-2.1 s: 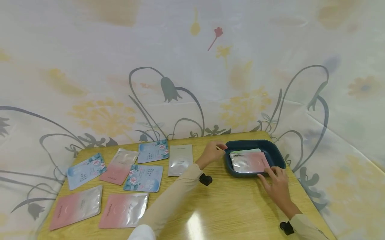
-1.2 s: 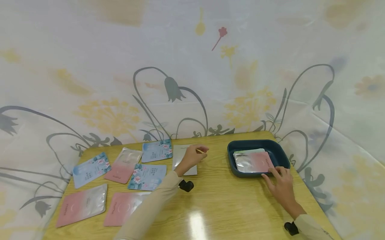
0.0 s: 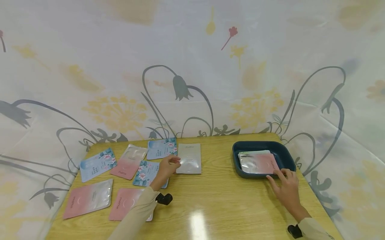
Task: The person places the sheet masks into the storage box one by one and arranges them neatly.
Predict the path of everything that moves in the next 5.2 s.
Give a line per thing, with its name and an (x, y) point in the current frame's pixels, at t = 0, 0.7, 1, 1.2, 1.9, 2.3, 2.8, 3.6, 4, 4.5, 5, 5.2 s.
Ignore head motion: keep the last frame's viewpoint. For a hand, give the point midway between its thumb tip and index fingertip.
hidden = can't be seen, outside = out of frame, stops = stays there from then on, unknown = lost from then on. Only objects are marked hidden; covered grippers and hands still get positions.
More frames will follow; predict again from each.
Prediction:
pale silver sheet mask packet: (189, 159) (189, 159) (189, 159) (190, 158) (189, 159) (190, 160) (195, 162) (200, 162) (205, 160) (215, 152) (221, 148) (225, 147)
left hand: (182, 161) (179, 166) (180, 166) (182, 166) (182, 164) (182, 165) (185, 164) (191, 161) (195, 157) (204, 148) (210, 143) (212, 142)

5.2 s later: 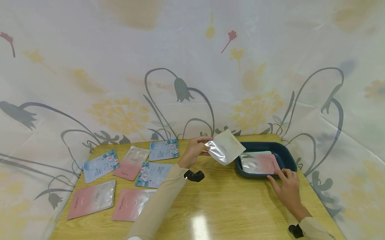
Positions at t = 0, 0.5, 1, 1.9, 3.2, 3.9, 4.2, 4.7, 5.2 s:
pale silver sheet mask packet: (226, 147) (231, 146) (242, 146) (259, 154) (262, 162) (262, 163) (260, 163) stops
left hand: (213, 143) (219, 140) (230, 138) (249, 144) (249, 151) (248, 157) (253, 155) (251, 156) (238, 160)

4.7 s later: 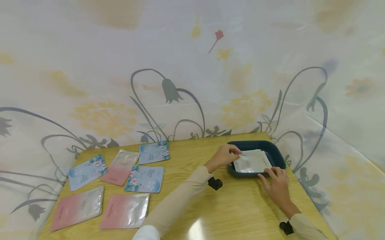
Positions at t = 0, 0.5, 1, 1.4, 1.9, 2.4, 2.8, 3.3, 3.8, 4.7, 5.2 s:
left hand: (242, 156) (228, 160) (212, 160) (199, 164) (179, 168) (152, 174) (135, 179) (121, 186) (111, 195) (113, 211) (111, 212)

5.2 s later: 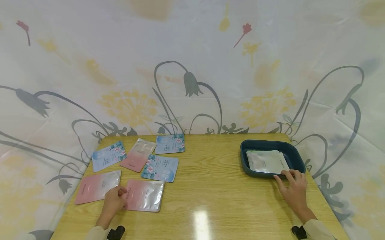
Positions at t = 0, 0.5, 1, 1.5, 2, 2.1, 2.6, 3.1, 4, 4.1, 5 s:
pink and silver sheet mask packet: (142, 195) (145, 197) (152, 195) (158, 196) (161, 197) (163, 196) (173, 185) (183, 175) (208, 153) (211, 151) (235, 148)
left hand: (128, 196) (130, 197) (138, 196) (146, 196) (149, 194) (150, 192) (158, 182) (167, 173) (192, 152) (196, 150) (219, 146)

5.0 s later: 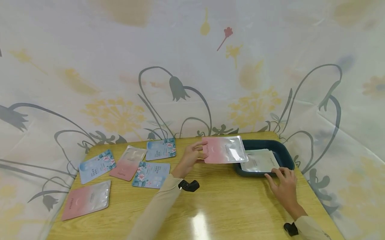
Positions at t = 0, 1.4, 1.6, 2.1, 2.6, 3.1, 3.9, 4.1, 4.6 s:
pink and silver sheet mask packet: (224, 149) (251, 152) (253, 154) (255, 156) (259, 159) stops
left hand: (209, 148) (236, 149) (238, 150) (245, 152) (246, 155) (246, 157) (228, 155) (220, 155) (197, 156)

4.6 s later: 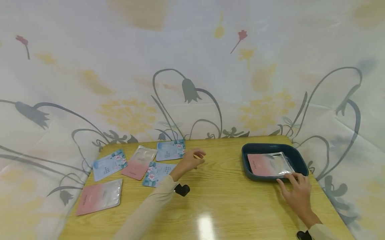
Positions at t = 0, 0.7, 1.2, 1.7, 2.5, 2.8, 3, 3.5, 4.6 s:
blue floral sheet mask packet: (160, 175) (160, 175) (160, 175) (160, 175) (160, 175) (161, 175) (163, 175) (165, 176) (172, 179)
left hand: (208, 157) (186, 157) (171, 161) (154, 164) (149, 168) (154, 172) (155, 172) (157, 174) (163, 172)

